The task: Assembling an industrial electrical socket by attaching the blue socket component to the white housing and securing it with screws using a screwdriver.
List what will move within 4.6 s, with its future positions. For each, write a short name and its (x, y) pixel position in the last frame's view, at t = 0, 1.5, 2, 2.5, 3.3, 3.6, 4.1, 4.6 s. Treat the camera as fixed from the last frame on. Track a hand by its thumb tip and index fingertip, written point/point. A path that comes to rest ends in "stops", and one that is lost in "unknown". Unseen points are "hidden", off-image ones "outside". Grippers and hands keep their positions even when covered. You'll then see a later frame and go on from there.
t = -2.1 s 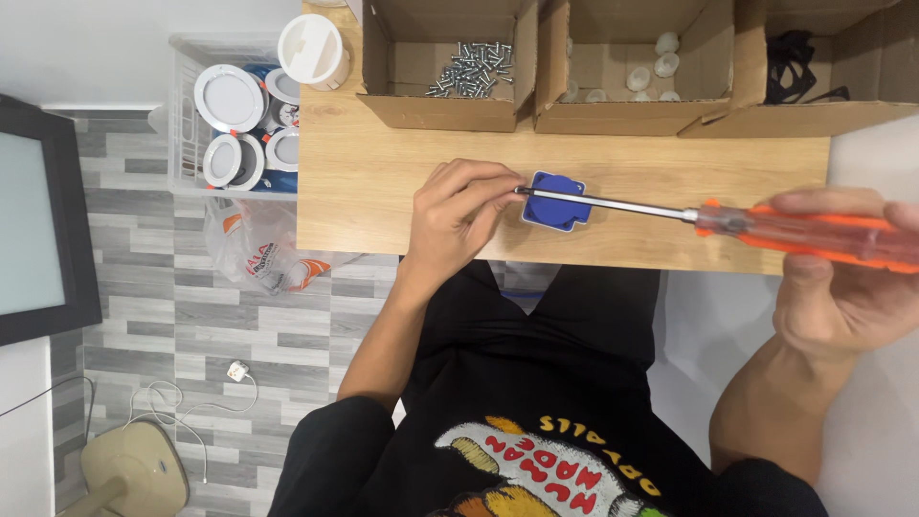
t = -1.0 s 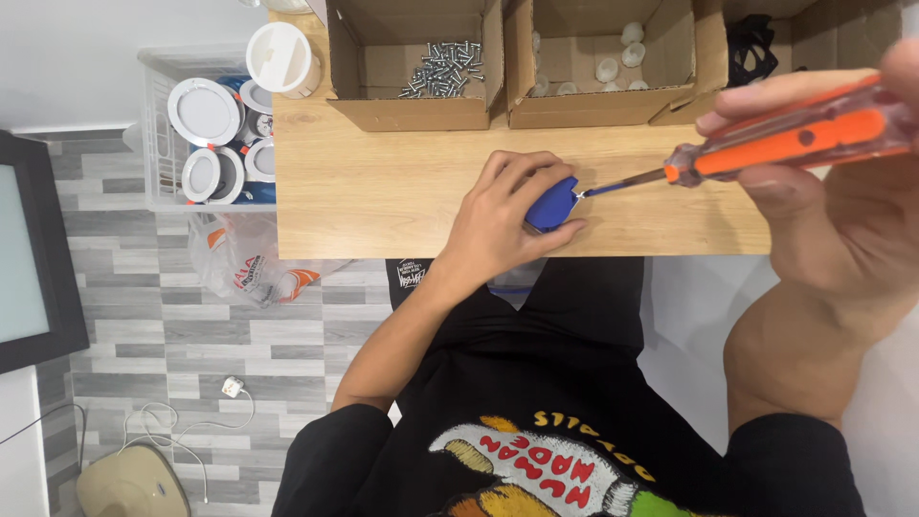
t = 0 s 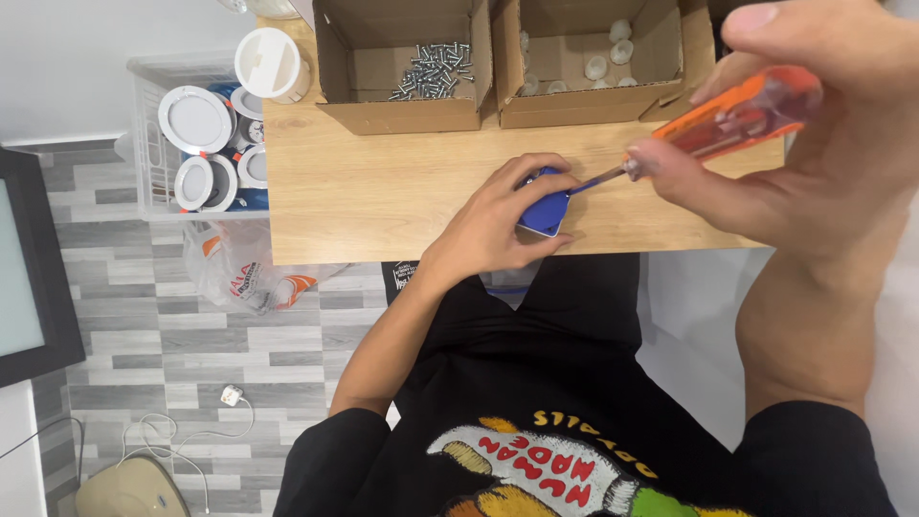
orange-handled screwdriver: (689, 136) (647, 157) (653, 150) (647, 159) (659, 163) (658, 161) (645, 185) (659, 151)
left hand: (575, 238)/(581, 185) (578, 244)/(569, 189) (577, 244)/(569, 186) (573, 247)/(558, 192) (579, 246)/(571, 187) stops
right hand: (624, 132)/(751, 29) (578, 191)/(640, 71) (632, 174)/(662, 74) (541, 181)/(661, 84) (586, 193)/(660, 80) (545, 198)/(676, 65) (666, 198)/(632, 110) (539, 165)/(640, 58)

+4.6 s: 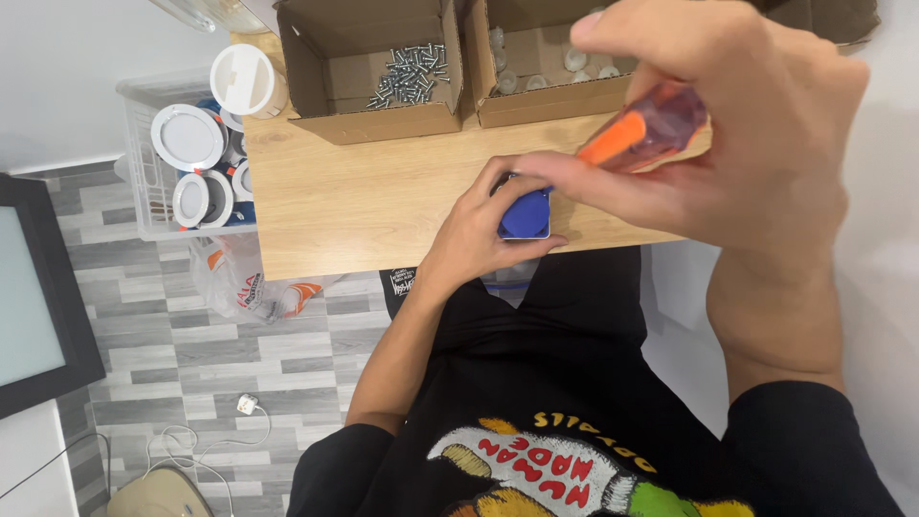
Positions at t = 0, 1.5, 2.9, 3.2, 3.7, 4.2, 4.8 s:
orange-handled screwdriver: (623, 139) (633, 156) (612, 172) (611, 148) (629, 162) (673, 89) (542, 132)
left hand: (563, 239)/(548, 182) (562, 244)/(551, 186) (563, 241)/(548, 187) (564, 243)/(548, 186) (562, 244)/(544, 187) (553, 241)/(525, 171) (548, 208)/(537, 166)
right hand: (502, 162)/(595, 43) (584, 209)/(591, 58) (629, 173)/(590, 134) (597, 178)/(611, 76) (627, 185)/(653, 93) (739, 117)/(747, 68) (550, 154)/(552, 104)

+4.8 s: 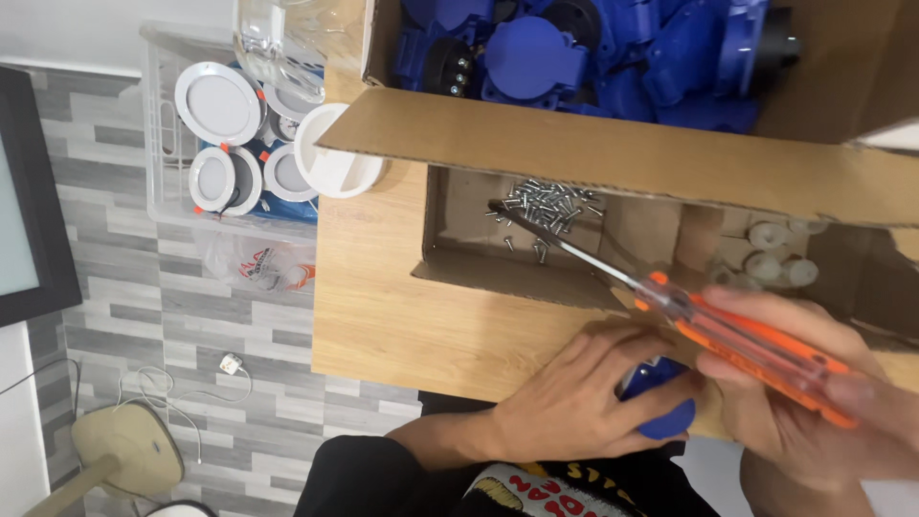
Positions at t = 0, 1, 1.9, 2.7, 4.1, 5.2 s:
orange-handled screwdriver: (696, 319) (757, 329) outside (804, 430) outside outside
blue socket on white housing: (659, 398) (664, 405) (648, 393) (648, 393) (648, 393) (639, 403)
small silver screw: (495, 211) (497, 211) (646, 332) (570, 377) (577, 463) (704, 504)
left hand: (687, 426)/(691, 380) (694, 499)/(695, 404) (620, 266)/(637, 259) (570, 387)/(567, 382) (570, 470)/(574, 466) (666, 427)/(682, 406)
right hand: (702, 355)/(719, 290) (799, 374)/outside outside (873, 474)/outside outside outside

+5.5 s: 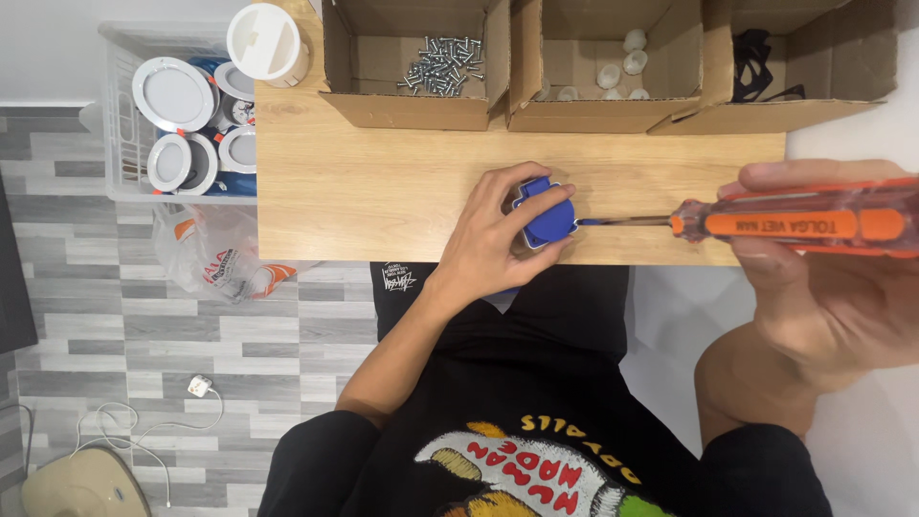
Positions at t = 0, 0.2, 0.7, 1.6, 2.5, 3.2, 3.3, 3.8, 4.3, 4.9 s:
orange-handled screwdriver: (740, 220) (727, 222) (728, 213) (745, 220) (741, 264) (725, 193) (730, 186) (748, 221) (731, 211) (737, 272)
small silver screw: (576, 223) (574, 227) (581, 233) (601, 282) (602, 321) (591, 271) (590, 273) (606, 284) (597, 265) (601, 268)
right hand: (736, 217)/(765, 209) (719, 242)/(891, 151) (672, 203)/(871, 117) (708, 229)/(839, 155) (734, 275)/(772, 178) (602, 196)/(802, 136) (702, 138)/(763, 172) (701, 247)/(783, 136) (614, 240)/(753, 110) (772, 283)/(773, 204)

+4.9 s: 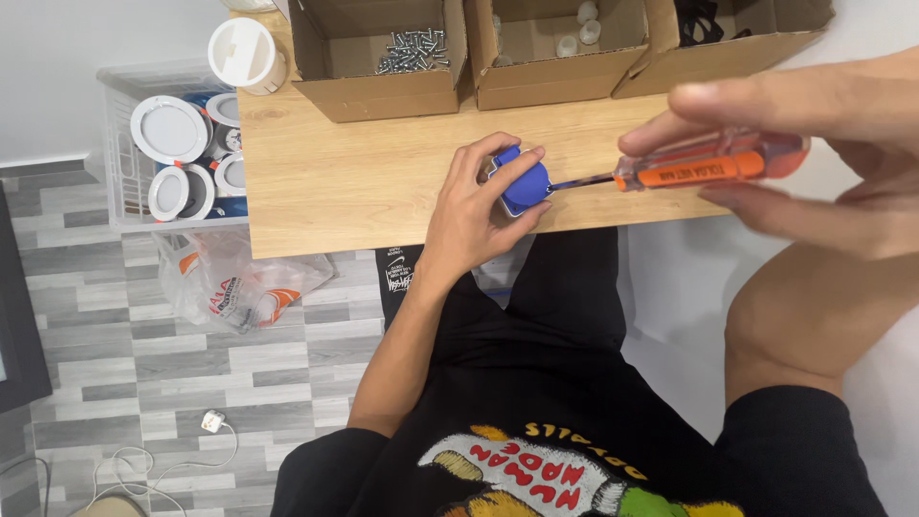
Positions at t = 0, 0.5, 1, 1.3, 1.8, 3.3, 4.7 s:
orange-handled screwdriver: (672, 167) (662, 92) (646, 107) (650, 106) (648, 116) (648, 114) (630, 133)
right hand: (712, 180)/(681, 82) (599, 82)/(721, 39) (649, 133)/(630, 10) (630, 154)/(665, 12) (571, 98)/(644, 16) (555, 125)/(665, 21) (618, 158)/(627, 75)

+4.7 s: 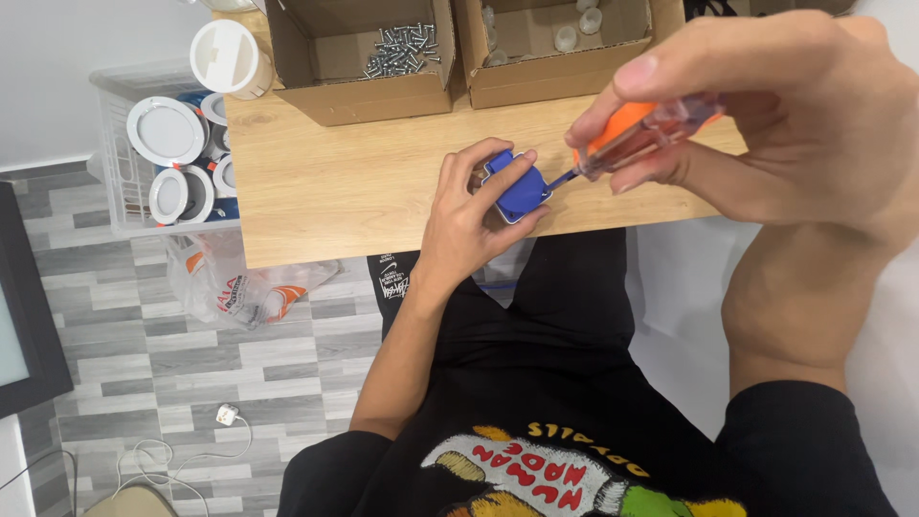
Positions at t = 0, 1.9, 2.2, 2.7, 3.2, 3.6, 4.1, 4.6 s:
orange-handled screwdriver: (625, 139) (689, 117) (564, 138) (582, 154) (629, 137) outside (642, 101) (625, 191)
blue socket on white housing: (515, 187) (523, 185) (525, 180) (526, 175) (526, 180) (525, 171) (514, 171) (514, 171)
small silver screw: hidden hidden hidden hidden (416, 131) (388, 14) (399, 107) (433, 186)
left hand: (548, 207)/(533, 157) (536, 194)/(526, 147) (528, 182)/(523, 147) (522, 181)/(531, 139) (529, 181)/(524, 141) (542, 205)/(510, 135) (404, 134)/(363, 92) (435, 186)/(433, 165)
right hand: (612, 164)/(618, 77) (710, 123)/(690, 122) (629, 173)/(599, 119) (652, 156)/(616, 141) (665, 149)/(648, 121) outside (690, 109)/(765, 86) (667, 197)/(719, 185)

